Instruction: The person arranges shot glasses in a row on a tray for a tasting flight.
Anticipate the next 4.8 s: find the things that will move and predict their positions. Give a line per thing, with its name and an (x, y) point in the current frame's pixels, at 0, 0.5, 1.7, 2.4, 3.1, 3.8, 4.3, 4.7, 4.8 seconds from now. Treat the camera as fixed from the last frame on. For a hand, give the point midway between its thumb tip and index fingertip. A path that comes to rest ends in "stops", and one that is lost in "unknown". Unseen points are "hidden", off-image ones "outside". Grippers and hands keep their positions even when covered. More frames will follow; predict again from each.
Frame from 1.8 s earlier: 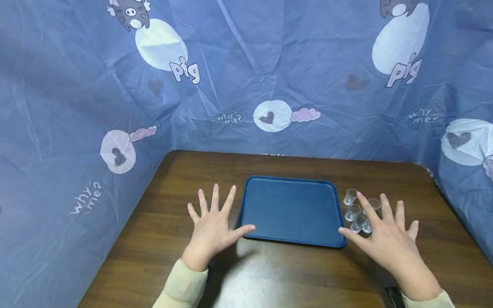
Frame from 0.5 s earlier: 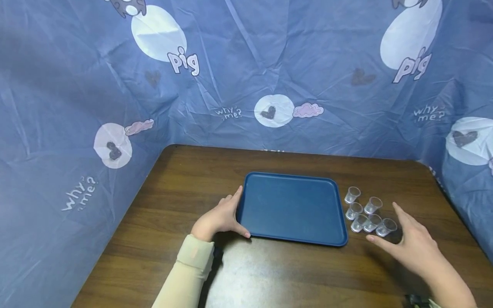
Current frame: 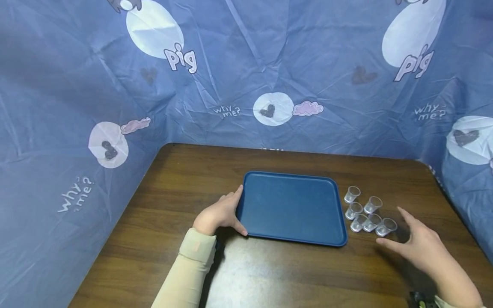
clear shot glass: (386, 227) (386, 227) (386, 227) (385, 227) (393, 219) (372, 207) (339, 203) (319, 200) (312, 200)
right hand: (378, 220) (379, 223) (377, 224) (376, 226) (382, 218) (361, 206) (331, 203) (312, 200) (305, 200)

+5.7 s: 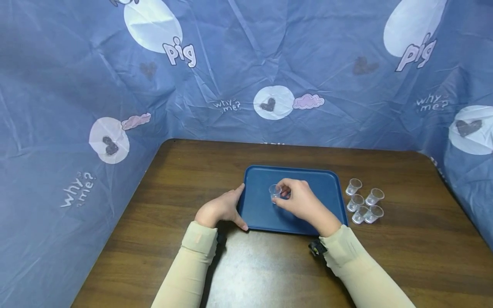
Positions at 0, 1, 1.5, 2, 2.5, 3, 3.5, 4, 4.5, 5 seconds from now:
clear shot glass: (275, 193) (257, 194) stops
right hand: (270, 194) (253, 193) (253, 193) (258, 192) (273, 186) (293, 183) (320, 183) (341, 187) (362, 197) (366, 206)

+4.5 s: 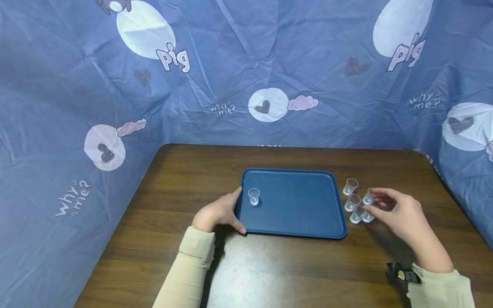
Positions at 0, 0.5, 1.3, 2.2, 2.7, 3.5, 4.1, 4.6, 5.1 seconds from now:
clear shot glass: (369, 216) (369, 216) (371, 213) (372, 212) (376, 207) (358, 199) (336, 196) (317, 195) (302, 195)
right hand: (358, 196) (363, 205) (362, 212) (362, 212) (365, 205) (348, 198) (328, 196) (311, 194) (295, 194)

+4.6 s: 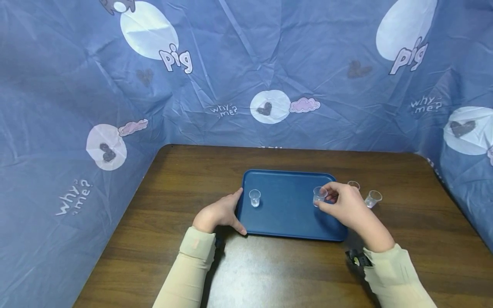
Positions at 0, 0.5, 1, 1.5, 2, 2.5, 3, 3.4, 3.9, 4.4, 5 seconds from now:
clear shot glass: (319, 197) (304, 196) (291, 196) (279, 196) (274, 197) stops
right hand: (312, 196) (297, 196) (284, 195) (274, 195) (269, 196) (267, 198) (267, 198) (267, 198) (274, 194) (290, 191) (314, 190)

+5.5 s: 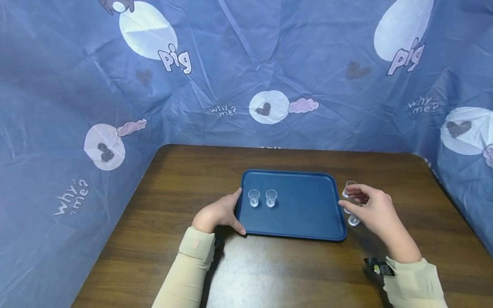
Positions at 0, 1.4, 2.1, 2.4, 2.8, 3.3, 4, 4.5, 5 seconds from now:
clear shot glass: (354, 220) (358, 217) (358, 218) (357, 215) (351, 213) (339, 207) (312, 199) (297, 198) (290, 198)
right hand: (335, 194) (348, 216) (349, 216) (347, 213) (342, 211) (329, 205) (305, 197) (291, 196) (285, 197)

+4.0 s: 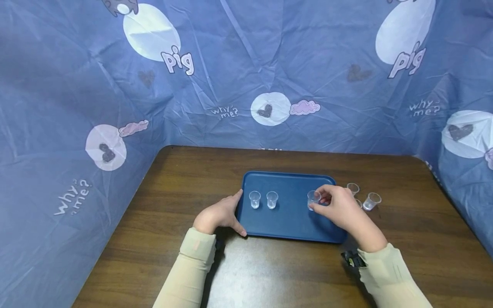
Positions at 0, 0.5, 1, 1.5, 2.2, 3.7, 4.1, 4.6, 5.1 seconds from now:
clear shot glass: (313, 200) (299, 199) (291, 200) stops
right hand: (306, 199) (292, 198) (286, 199) (282, 199) (282, 200) (299, 194) (315, 192) (332, 192) (344, 195)

